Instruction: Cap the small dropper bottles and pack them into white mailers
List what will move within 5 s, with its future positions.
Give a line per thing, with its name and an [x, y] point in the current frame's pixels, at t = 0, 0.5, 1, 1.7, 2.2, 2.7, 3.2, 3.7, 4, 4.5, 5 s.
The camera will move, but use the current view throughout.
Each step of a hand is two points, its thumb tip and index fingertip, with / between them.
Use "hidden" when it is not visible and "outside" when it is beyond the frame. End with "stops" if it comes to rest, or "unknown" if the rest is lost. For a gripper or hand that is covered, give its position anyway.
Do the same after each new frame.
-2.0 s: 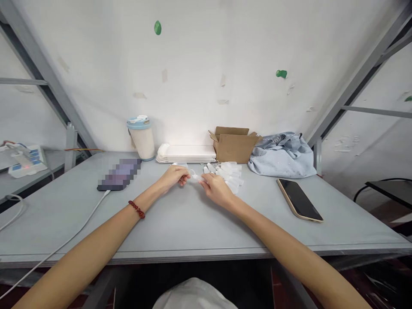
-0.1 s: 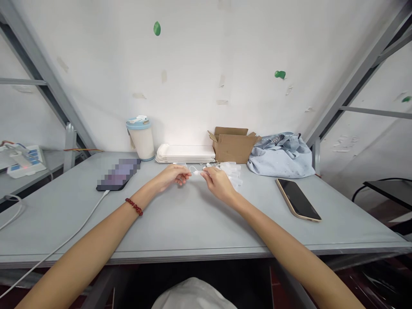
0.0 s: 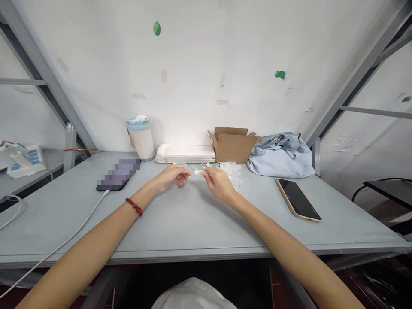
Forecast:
small clear dropper bottle: [198, 173] [198, 173] [197, 174] [197, 173] [198, 172] [198, 171] [198, 172] [198, 174] [197, 173] [197, 175] [182, 175]
left hand: [191, 171]/[190, 176] [191, 172]/[189, 177] [191, 172]/[189, 177] [191, 172]/[190, 176] [192, 172]/[191, 177] [192, 168]/[192, 176] [192, 171]/[191, 176] [191, 175]/[189, 179] [190, 172]/[189, 178] [194, 175]/[192, 181] [174, 166]/[170, 168]

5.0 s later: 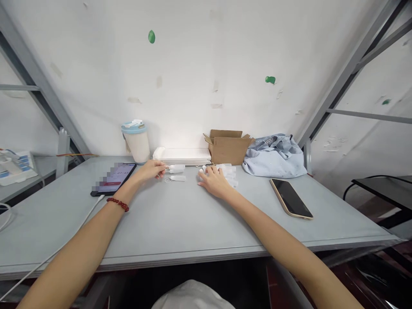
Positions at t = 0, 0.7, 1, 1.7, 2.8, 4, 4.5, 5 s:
small clear dropper bottle: hidden hidden [205, 183] [195, 185] stops
left hand: [170, 169]/[167, 171] [180, 178]/[180, 174] [182, 176]/[183, 170] [190, 175]/[188, 179] [191, 176]/[191, 178] [190, 174]/[188, 178] [190, 179]/[188, 182] [188, 172]/[187, 179]
right hand: [199, 183]/[201, 175] [203, 180]/[200, 179] [203, 176]/[199, 172] [204, 169]/[203, 167] [204, 170]/[202, 170] [202, 172]/[198, 171] [200, 177]/[197, 175] [198, 175]/[196, 174]

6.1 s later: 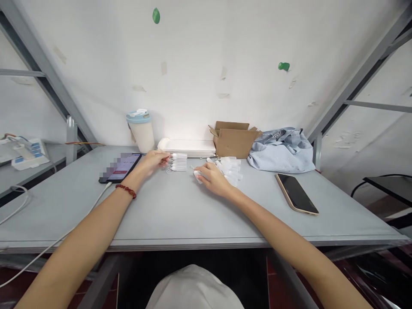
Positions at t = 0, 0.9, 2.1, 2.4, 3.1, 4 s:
small clear dropper bottle: [198, 176] [198, 175] [199, 166] stops
left hand: [172, 155]/[171, 158] [171, 155]/[170, 156] [194, 168]/[193, 171] stops
right hand: [198, 176]/[193, 171] [199, 180]/[195, 176] [205, 170]/[199, 171] stops

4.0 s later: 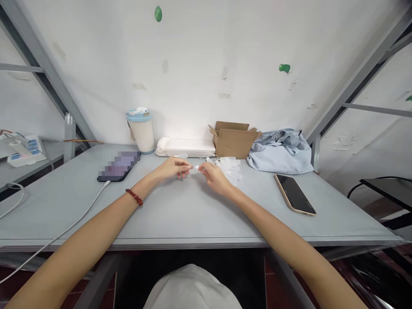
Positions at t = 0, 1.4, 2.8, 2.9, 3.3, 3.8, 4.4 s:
small clear dropper bottle: [198, 167] [196, 170] [185, 157] [182, 154] stops
left hand: [194, 168]/[192, 171] [194, 171]/[194, 175] [177, 154]/[175, 157] [175, 153]/[172, 155] [175, 158]/[172, 158] [173, 157]/[171, 157] [174, 161]/[174, 161]
right hand: [204, 171]/[199, 173] [206, 176]/[195, 175] [199, 176]/[191, 170] [201, 174]/[195, 168] [209, 170]/[205, 163] [205, 174]/[207, 167] [205, 173]/[208, 170]

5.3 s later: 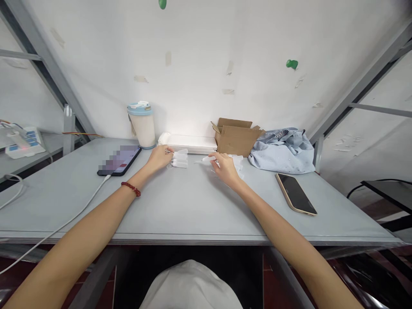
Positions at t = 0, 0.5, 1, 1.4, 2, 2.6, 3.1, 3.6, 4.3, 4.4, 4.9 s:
left hand: [172, 156]/[174, 154] [181, 154]/[182, 156] [192, 158]/[192, 160] [194, 159]/[193, 161] stops

